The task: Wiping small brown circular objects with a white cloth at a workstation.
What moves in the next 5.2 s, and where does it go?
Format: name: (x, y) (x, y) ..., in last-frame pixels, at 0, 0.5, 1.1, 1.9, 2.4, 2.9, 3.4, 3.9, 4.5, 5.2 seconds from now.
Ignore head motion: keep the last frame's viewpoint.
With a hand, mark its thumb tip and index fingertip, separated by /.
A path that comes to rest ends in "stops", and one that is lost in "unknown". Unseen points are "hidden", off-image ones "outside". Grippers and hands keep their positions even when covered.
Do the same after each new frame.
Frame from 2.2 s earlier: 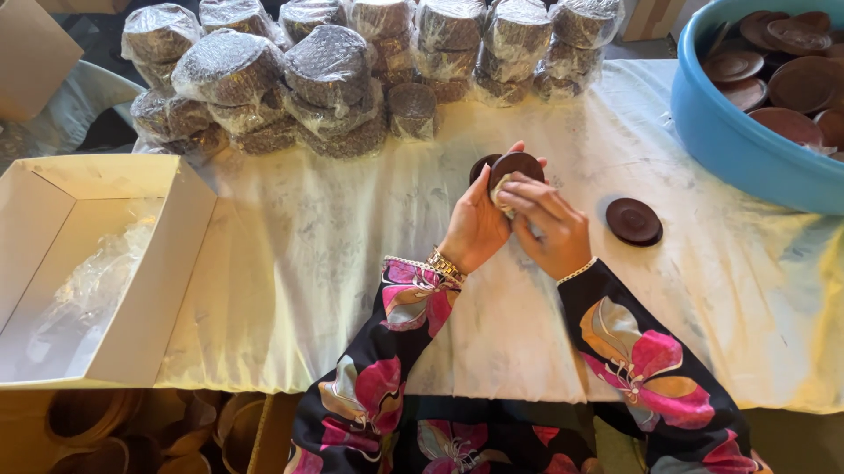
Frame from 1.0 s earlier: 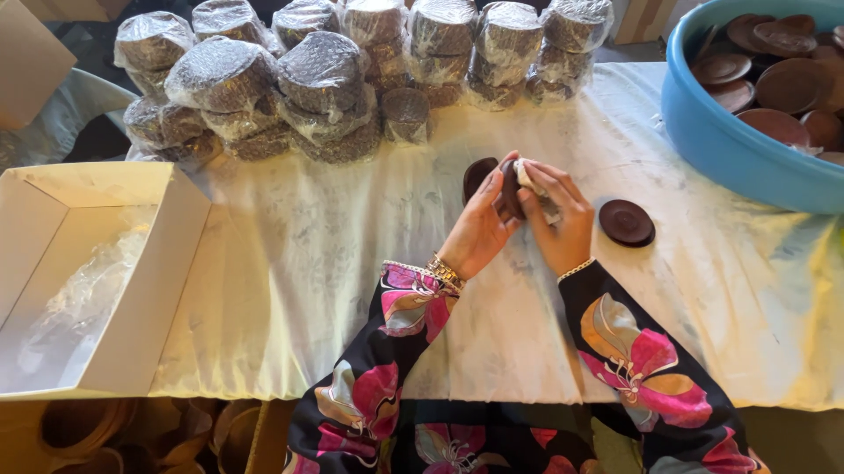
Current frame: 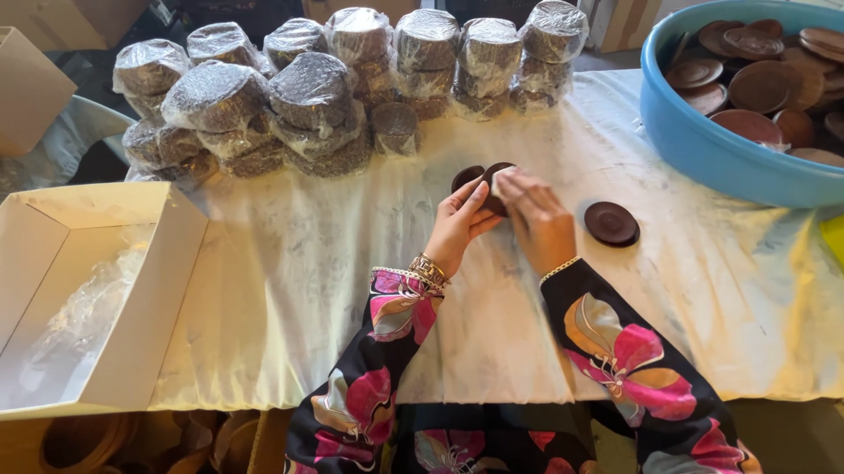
small white cloth: (501, 186) (494, 192) (485, 212) (526, 217) (529, 213) (532, 209) (536, 204) (489, 189) (499, 175) (467, 207)
round brown wooden coaster: (501, 188) (505, 185) (501, 180) (486, 191) (481, 192) (481, 192) hidden hidden hidden hidden
round brown wooden coaster: (609, 221) (609, 221) (609, 221) (609, 221) (602, 218) (596, 215) (493, 207) (493, 195) (493, 202) (485, 189)
left hand: (481, 188)/(493, 177) (481, 189)/(493, 176) (470, 182)/(483, 172) (448, 172)/(442, 151) (439, 176)/(441, 163) (445, 183)/(448, 169) (462, 178)/(494, 171) (466, 173)/(499, 163) (472, 180)/(505, 173) (458, 169)/(490, 149)
right hand: (508, 197)/(502, 177) (508, 200)/(496, 182) (498, 214)/(486, 203) (513, 189)/(518, 199) (554, 188)/(573, 169) (581, 240)/(616, 217) (502, 207)/(517, 170) (500, 212)/(489, 192) (510, 203)/(496, 180) (491, 225)/(473, 207)

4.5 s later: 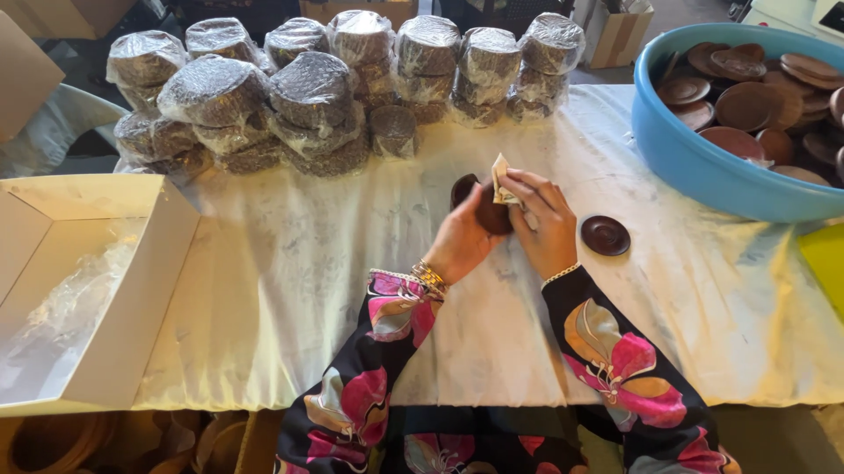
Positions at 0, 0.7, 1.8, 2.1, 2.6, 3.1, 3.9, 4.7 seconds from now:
small white cloth: (502, 182) (471, 212) (496, 191) (474, 207) (479, 198) (484, 201) (469, 208) (481, 196)
round brown wooden coaster: (496, 208) (490, 195) (488, 194) (490, 188) (495, 194) (491, 193) (494, 193) (503, 200)
left hand: (474, 186)/(507, 180) (462, 174)/(494, 156) (464, 174)/(492, 152) (460, 172)/(492, 150) (467, 177)/(501, 157) (463, 173)/(496, 151) (463, 175)/(497, 155) (468, 180)/(506, 167)
right hand: (512, 210)/(500, 186) (493, 230)/(477, 212) (515, 214)/(493, 187) (497, 228)/(478, 208) (500, 223)/(484, 206) (502, 221)/(486, 204) (492, 228)/(474, 209) (501, 222)/(485, 199)

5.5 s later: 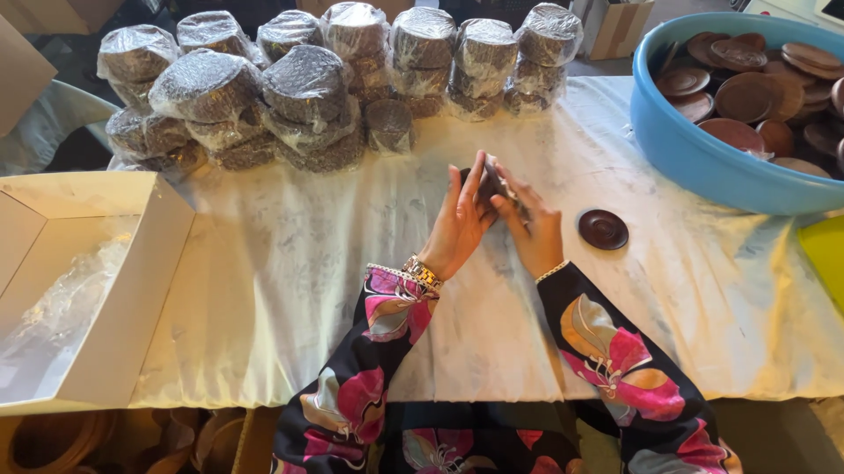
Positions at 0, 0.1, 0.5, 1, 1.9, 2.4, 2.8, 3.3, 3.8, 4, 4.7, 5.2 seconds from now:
small white cloth: (498, 174) (520, 188) (533, 196) (498, 166) (489, 167) (487, 163) (494, 165) (523, 186) (547, 204) (552, 205) (597, 229) (585, 218)
round brown wooden coaster: (491, 187) (503, 180) (503, 200) (494, 196) (480, 183) (478, 188) (486, 189) (502, 187) (481, 199) stops
round brown wooden coaster: (603, 229) (603, 229) (603, 229) (603, 229) (603, 229) (603, 229) (603, 229) (603, 229) (603, 229) (603, 229) (592, 233) (556, 233)
left hand: (449, 170)/(484, 153) (463, 175)/(488, 153) (486, 190)/(509, 181) (468, 179)/(506, 171) (431, 163)/(486, 146) (431, 165)/(489, 148) (434, 172)/(490, 150) (529, 229)/(529, 178) (505, 222)/(463, 145) (494, 219)/(472, 160) (494, 205)/(481, 176) (494, 203)/(481, 178)
right hand: (491, 201)/(503, 164) (506, 194)/(514, 164) (515, 188)/(522, 171) (510, 199)/(495, 166) (499, 205)/(485, 166) (473, 217)/(485, 167) (477, 220)/(492, 167) (526, 186)/(514, 184) (559, 170)/(549, 190) (562, 171)/(553, 191) (575, 249)/(607, 225) (559, 229)/(578, 235)

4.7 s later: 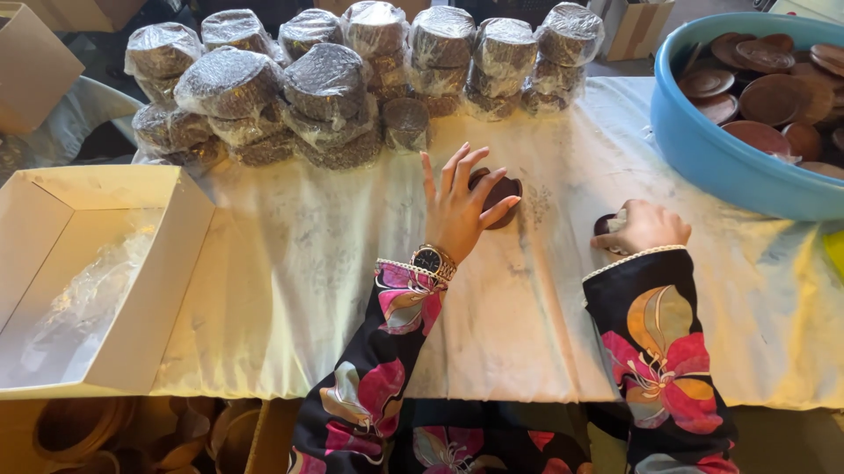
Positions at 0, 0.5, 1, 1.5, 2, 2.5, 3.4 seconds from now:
small white cloth: (616, 226) (604, 215) (663, 183) (550, 209) (543, 214) (538, 194) (527, 187)
round brown wooden coaster: (611, 230) (574, 229) (786, 42) hidden hidden hidden hidden
left hand: (512, 198)/(500, 169) (513, 197)/(500, 171) (508, 192)/(501, 173) (470, 189)/(467, 172) (488, 191)/(479, 180) (534, 225)/(534, 175) (519, 202)/(519, 172)
right hand: (593, 247)/(626, 223) (577, 225)/(596, 232) (697, 138)/(675, 141) (520, 220)/(541, 186) (516, 232)/(533, 198) (571, 177)/(524, 163) (535, 193)/(536, 182)

